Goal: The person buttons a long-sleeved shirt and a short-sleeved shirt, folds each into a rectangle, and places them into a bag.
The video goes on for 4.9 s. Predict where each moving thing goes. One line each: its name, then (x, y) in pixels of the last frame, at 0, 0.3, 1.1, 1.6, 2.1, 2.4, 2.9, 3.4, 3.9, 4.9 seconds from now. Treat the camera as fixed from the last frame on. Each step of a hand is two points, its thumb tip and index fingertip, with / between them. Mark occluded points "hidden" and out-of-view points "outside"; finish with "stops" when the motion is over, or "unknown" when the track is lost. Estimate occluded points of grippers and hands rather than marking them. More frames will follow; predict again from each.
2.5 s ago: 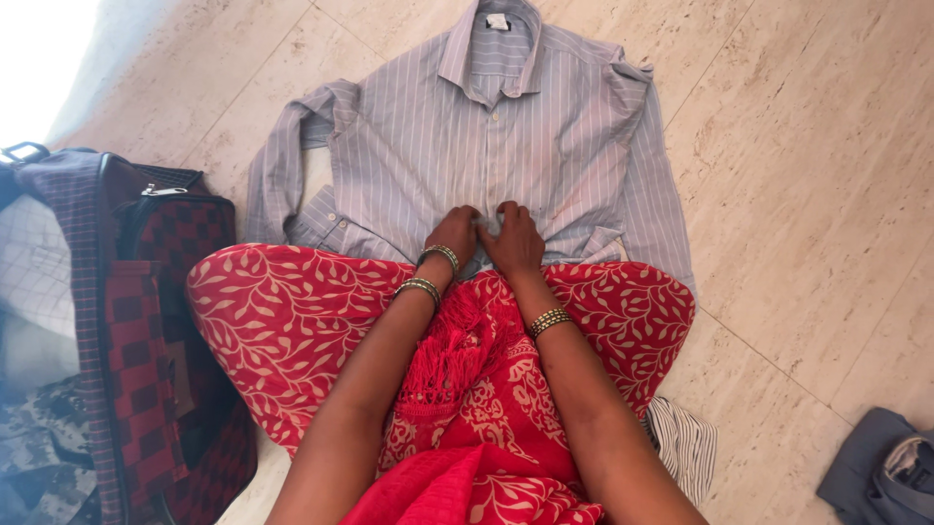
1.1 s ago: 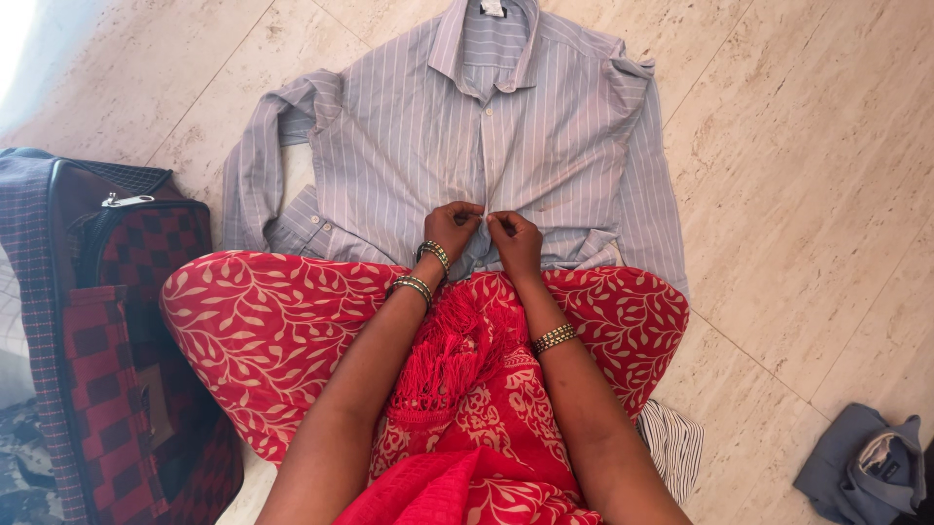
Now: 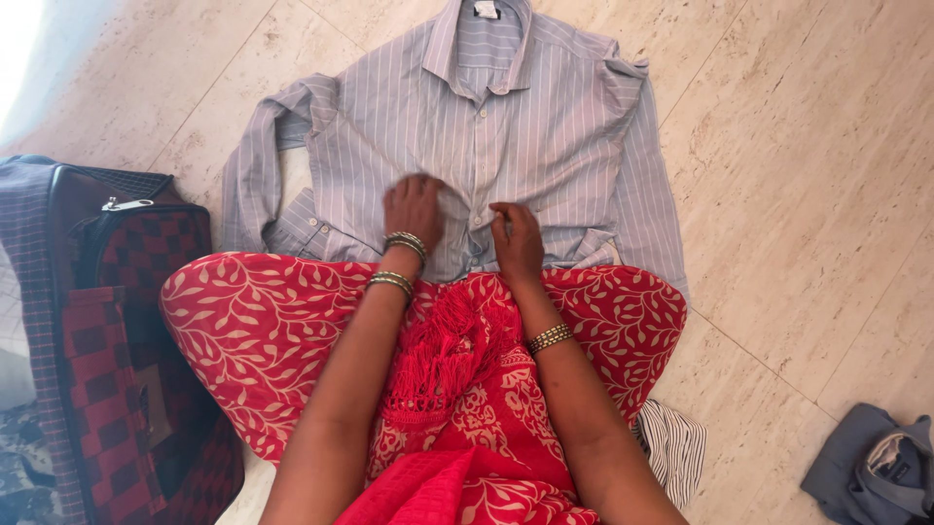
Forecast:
grey striped long-sleeved shirt: (479, 163) (474, 182) (476, 227) (464, 230) (454, 80) (450, 97) (536, 121) (564, 128) (539, 139) (636, 82)
left hand: (432, 207)/(436, 185) (406, 217)/(405, 209) (398, 177)/(379, 139) (366, 189)/(350, 175) (399, 51)/outside (318, 143)/(290, 94) (392, 254)/(392, 235) (387, 176)/(356, 148) (277, 159)/(291, 132) outside
right hand: (497, 217)/(495, 207) (505, 240)/(508, 234) (570, 140)/(589, 95) (610, 168)/(618, 164) (545, 84)/(579, 28) (547, 225)/(560, 176) (704, 211)/(730, 198) (528, 273)/(539, 237) (566, 243)/(570, 234) unknown

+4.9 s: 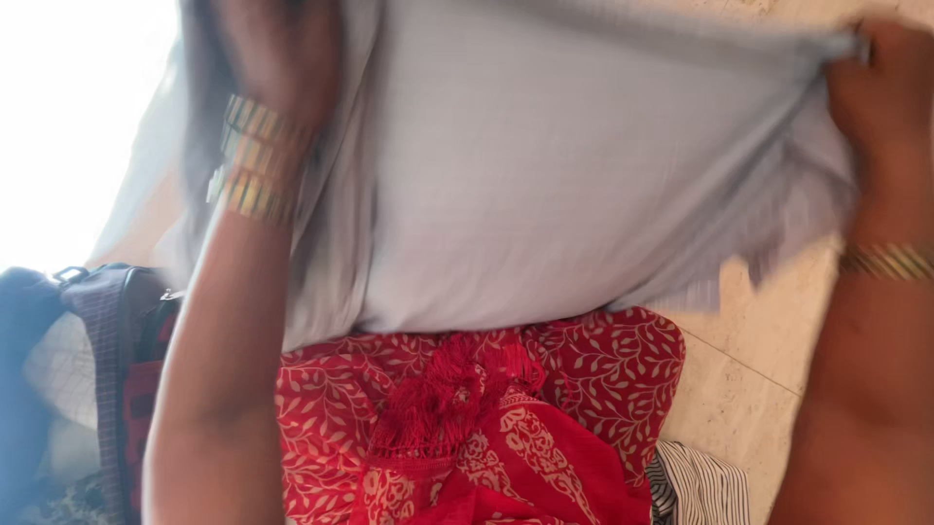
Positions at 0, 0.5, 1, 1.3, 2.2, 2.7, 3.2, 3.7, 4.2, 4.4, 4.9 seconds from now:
grey striped long-sleeved shirt: (525, 168) (552, 201) (538, 204) (541, 197) (542, 202) (526, 203) (487, 217) (458, 202) (467, 187) (477, 192) (479, 198)
left hand: outside (326, 277)/(316, 252) (357, 279)/(377, 250) (371, 266)/(378, 255) (382, 290)/(374, 274) (357, 253)/(333, 244) (372, 256)/(351, 254) (368, 238)/(341, 206) (407, 264)/(386, 223) (406, 265)/(388, 226) (410, 271)/(390, 231)

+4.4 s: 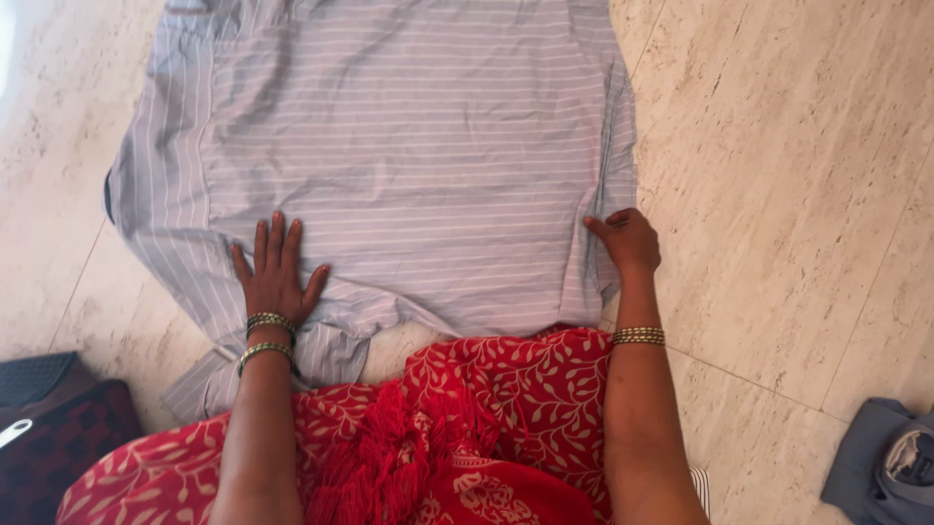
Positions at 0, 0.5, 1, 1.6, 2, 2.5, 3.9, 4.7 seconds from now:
grey striped long-sleeved shirt: (401, 160) (405, 169) (395, 179) (410, 207) (407, 187) (406, 191) (405, 156) (404, 174)
left hand: (327, 268)/(294, 221) (333, 273)/(297, 225) (354, 357)/(344, 316) (361, 286)/(334, 244) (379, 235)/(341, 192) (377, 232)/(342, 189) (378, 189)/(343, 143) (378, 203)/(345, 159)
right hand: (589, 226)/(613, 228) (656, 203)/(663, 202) (588, 280)/(611, 258) (493, 256)/(509, 205) (451, 239)/(475, 184) (596, 153)/(647, 130) (438, 144)/(474, 95) (442, 167)/(474, 117)

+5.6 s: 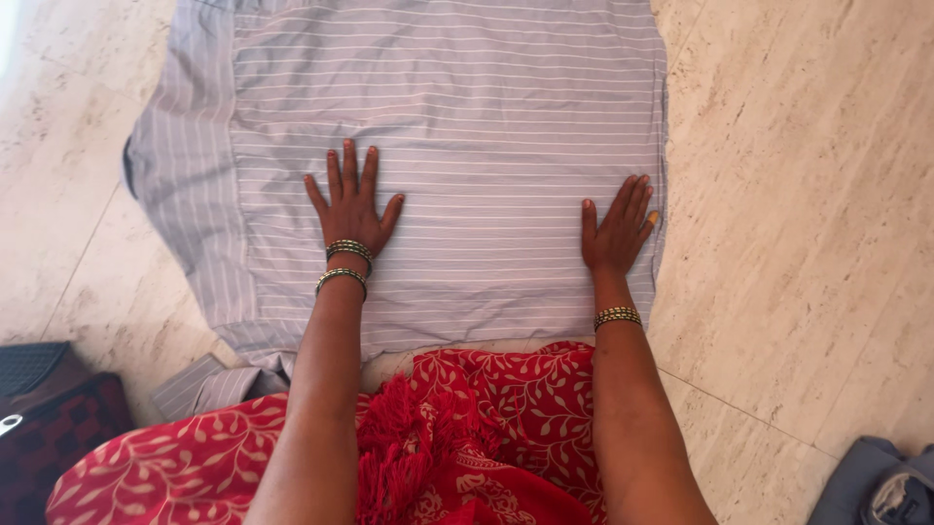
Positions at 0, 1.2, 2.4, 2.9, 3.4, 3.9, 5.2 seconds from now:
grey striped long-sleeved shirt: (423, 160) (421, 183) (420, 185) (436, 187) (435, 186) (432, 189) (466, 223)
left hand: (401, 194)/(370, 148) (316, 273)/(270, 236) (293, 331)/(222, 286) (281, 347)/(263, 338) (267, 344)/(255, 328) (210, 309)/(196, 304) (197, 299)/(174, 255)
right hand: (585, 201)/(633, 178) (400, 242)/(421, 197) (638, 288)/(682, 268) (640, 307)/(655, 302) (634, 303)/(654, 305) (631, 294)/(640, 289) (723, 276)/(714, 272)

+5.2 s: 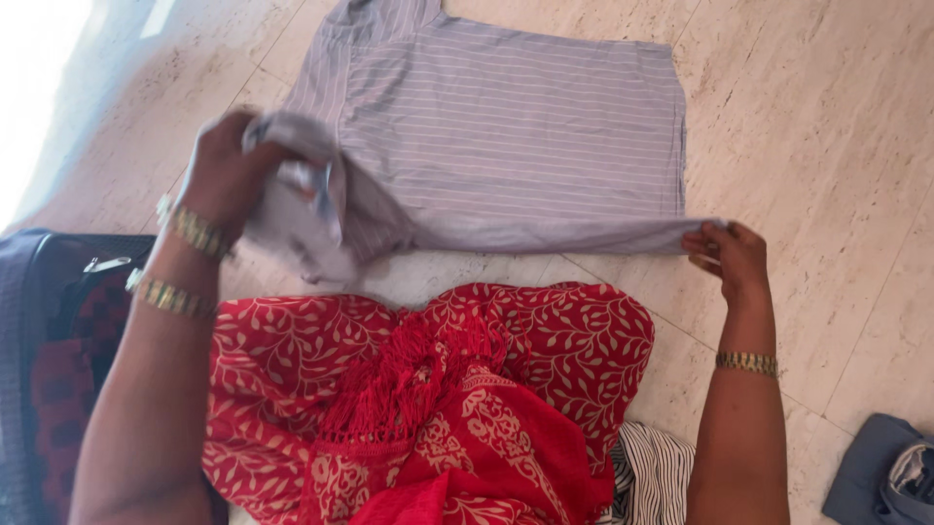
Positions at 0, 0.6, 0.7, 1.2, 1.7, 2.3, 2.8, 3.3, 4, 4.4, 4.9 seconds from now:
grey striped long-sleeved shirt: (489, 146) (488, 122) (479, 128) (482, 136) (480, 139) (488, 133) (484, 142) (464, 142) (477, 156) (490, 150) (486, 147)
left hand: (293, 156)/(280, 132) (337, 173)/(295, 144) (328, 187)/(295, 165) (297, 181)/(289, 178) (407, 198)/(405, 155) (418, 193)/(411, 155) (415, 199)/(407, 161) (412, 205)/(404, 166) (416, 225)/(399, 221) (413, 214)/(401, 192) (411, 214)/(397, 192)
right hand: (709, 228)/(703, 227) (673, 201)/(709, 184) (666, 213)/(699, 203) (676, 222)/(701, 205) (397, 198)/(416, 160) (626, 178)/(667, 152) (622, 183)/(658, 159) (399, 152)/(395, 138) (714, 182)/(735, 173) (702, 195)/(703, 183) (688, 195)/(691, 185)

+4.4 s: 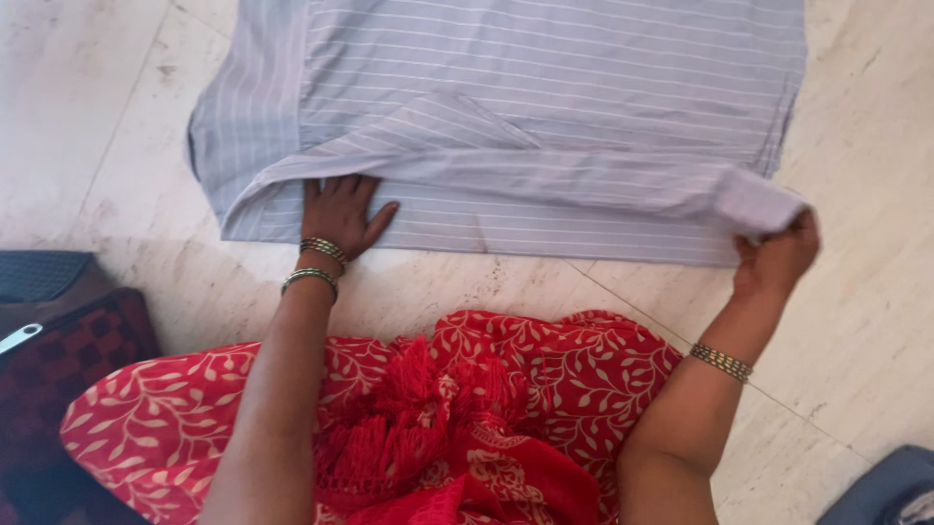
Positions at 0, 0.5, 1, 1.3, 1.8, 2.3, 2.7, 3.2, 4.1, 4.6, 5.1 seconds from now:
grey striped long-sleeved shirt: (504, 117) (499, 112) (501, 115) (496, 118) (497, 116) (508, 117) (504, 114) (495, 117) (488, 144) (483, 124) (480, 132)
left hand: (394, 207)/(378, 168) (393, 207)/(373, 169) (391, 213)/(367, 176) (391, 213)/(362, 173) (390, 213)/(365, 173) (269, 204)/(274, 196) (350, 175)/(347, 144) (470, 190)/(469, 130) (453, 225)/(453, 173) unknown
right hand: (781, 213)/(787, 193) (762, 207)/(771, 197) (771, 223)/(773, 217) (746, 214)/(744, 215) (732, 221)/(752, 204) (732, 222)/(753, 202) (731, 216)/(751, 196) (726, 210)/(757, 189) (720, 229)/(740, 219) outside (817, 49)/(815, 42)

